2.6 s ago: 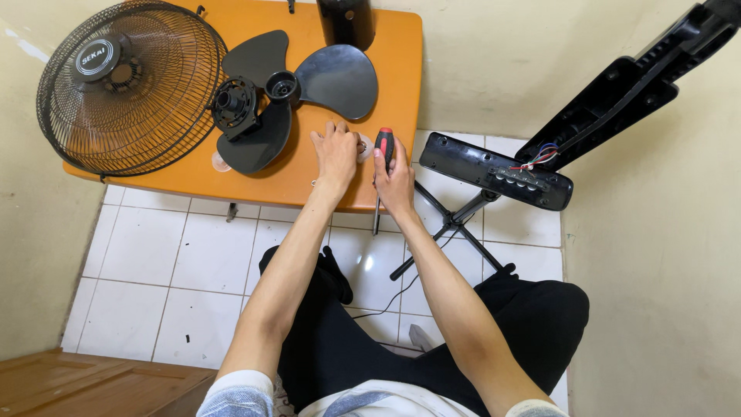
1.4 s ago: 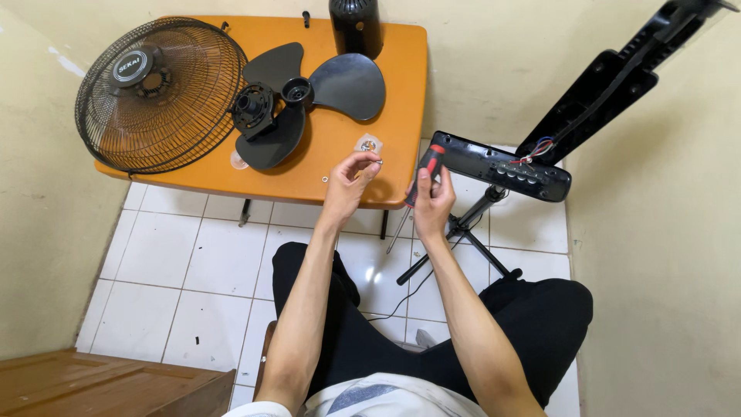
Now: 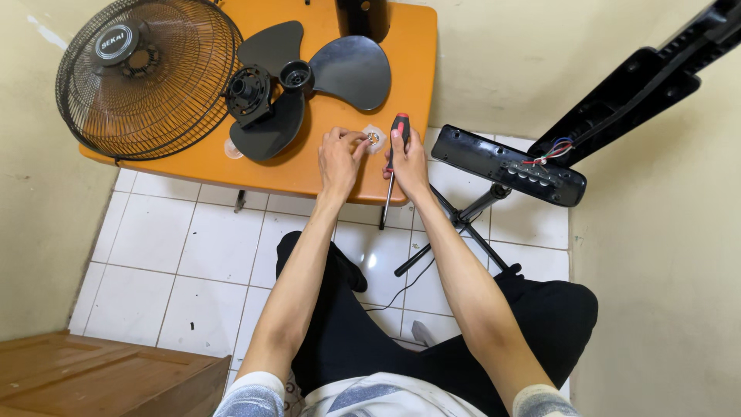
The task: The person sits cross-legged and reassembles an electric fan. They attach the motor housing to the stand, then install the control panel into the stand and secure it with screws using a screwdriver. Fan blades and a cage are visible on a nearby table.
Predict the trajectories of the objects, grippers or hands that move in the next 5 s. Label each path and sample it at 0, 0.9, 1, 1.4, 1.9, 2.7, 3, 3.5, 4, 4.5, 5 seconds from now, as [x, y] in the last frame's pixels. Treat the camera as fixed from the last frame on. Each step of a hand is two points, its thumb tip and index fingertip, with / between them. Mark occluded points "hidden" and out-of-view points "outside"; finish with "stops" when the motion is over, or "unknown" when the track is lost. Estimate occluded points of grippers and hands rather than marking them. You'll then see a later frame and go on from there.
red and black screwdriver: [395, 160] [395, 150] [394, 150] [394, 149] [393, 149] [492, 153] [571, 182] [604, 202] [585, 219] [601, 219] [591, 217]
translucent plastic ring washer: [372, 138] [336, 132] [337, 135] hidden hidden [336, 135] stops
small silver screw: hidden hidden hidden hidden hidden [412, 155] [437, 169] [464, 184] [467, 188] [471, 175] [468, 170]
left hand: [367, 144]/[363, 138] [345, 145]/[330, 122] [343, 149]/[332, 127] [360, 143]/[359, 130] [362, 139]/[359, 136] [408, 159]/[416, 153] [429, 164]/[440, 172] [456, 179]/[465, 190] [460, 175]/[472, 182] [459, 172]/[472, 177] [457, 167]/[470, 168]
right hand: [394, 131]/[394, 133] [394, 129]/[397, 125] [392, 129]/[396, 124] [391, 129]/[394, 126] [390, 130]/[396, 122] [520, 146]/[525, 127] [620, 191]/[629, 159] [646, 218]/[669, 180] [609, 241]/[645, 205] [639, 245]/[667, 212] [628, 244]/[662, 214]

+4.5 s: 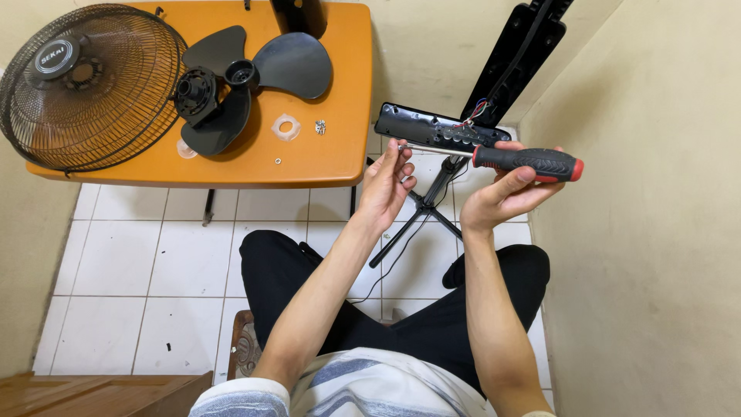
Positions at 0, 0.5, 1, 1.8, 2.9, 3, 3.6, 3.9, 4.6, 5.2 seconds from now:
red and black screwdriver: [504, 159] [496, 159] [484, 160] [500, 144] [528, 133] [525, 135] [507, 145] [508, 146] [494, 146] [506, 144]
black fan control panel: [442, 131] [442, 131] [442, 131] [442, 131] [423, 125] [423, 126] [423, 129] [423, 128] [418, 124] [417, 125]
small silver screw: [403, 145] [400, 141] [392, 138] [413, 109] [445, 118] [442, 120] [434, 127] stops
left hand: [391, 142]/[405, 147] [389, 138]/[403, 140] [383, 133]/[395, 138] [398, 134]/[407, 127] [421, 129]/[417, 125] [423, 130]/[417, 127] stops
right hand: [530, 171]/[556, 147] [523, 173]/[553, 149] [505, 178]/[537, 152] [534, 158]/[539, 141] [535, 132]/[580, 118] [530, 134]/[575, 120] [509, 147]/[554, 132] [508, 149]/[553, 135] [491, 155]/[538, 143] [518, 149]/[545, 139]

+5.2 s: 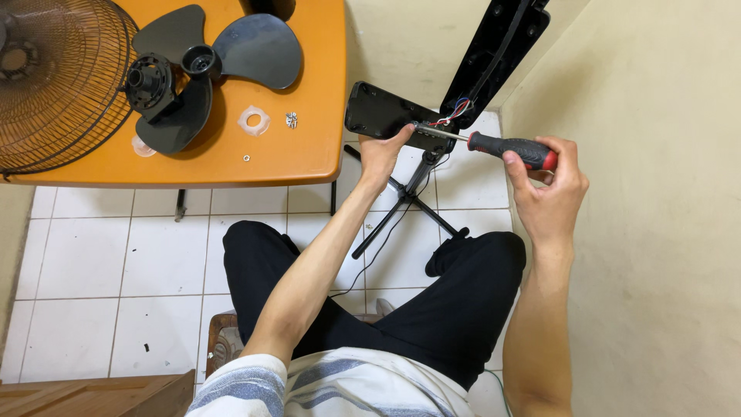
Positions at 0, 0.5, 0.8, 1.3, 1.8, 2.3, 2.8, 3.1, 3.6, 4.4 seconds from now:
right hand: [507, 152]/[536, 141] [518, 159]/[537, 151] [526, 157]/[546, 141] [524, 160]/[542, 141] [530, 148]/[542, 131] [530, 154]/[544, 134] [518, 165]/[536, 139] [517, 158]/[532, 156] [530, 159]/[533, 164] [518, 173]/[534, 155]

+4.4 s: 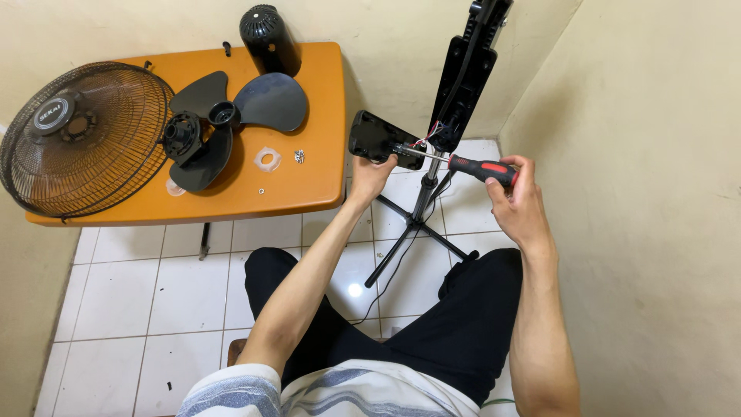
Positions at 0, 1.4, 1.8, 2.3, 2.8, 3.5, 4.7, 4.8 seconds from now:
red and black screwdriver: [468, 166] [454, 110] [442, 121] [426, 98] [455, 140] [461, 161] [426, 141] [431, 144]
black fan control panel: [387, 140] [379, 118] [394, 140] [385, 136] [389, 141] [382, 150] [378, 130] [378, 126]
left hand: [395, 155]/[389, 146] [385, 129]/[383, 132] [396, 151]/[394, 151] [387, 148]/[387, 148] [394, 154]/[392, 156] [390, 164]/[385, 161] [380, 149]/[375, 157] [383, 142]/[374, 152]
right hand: [491, 179]/[506, 163] [467, 121]/[495, 105] [455, 128]/[471, 124] [439, 114]/[459, 95] [470, 167]/[485, 140] [467, 183]/[478, 158] [445, 155]/[449, 136] [446, 162]/[451, 141]

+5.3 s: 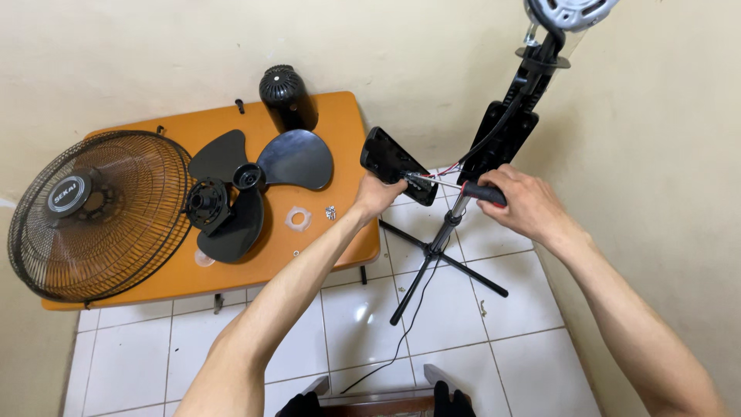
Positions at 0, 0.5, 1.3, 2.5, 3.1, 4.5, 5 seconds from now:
red and black screwdriver: [467, 189] [465, 194] [451, 191] [460, 191] [460, 191] [463, 195] [464, 196]
right hand: [481, 201]/[480, 183] [472, 211]/[478, 191] [459, 202]/[468, 193] [465, 203]/[471, 190] [464, 201]/[472, 193] [471, 210]/[474, 192] [472, 209]/[474, 194]

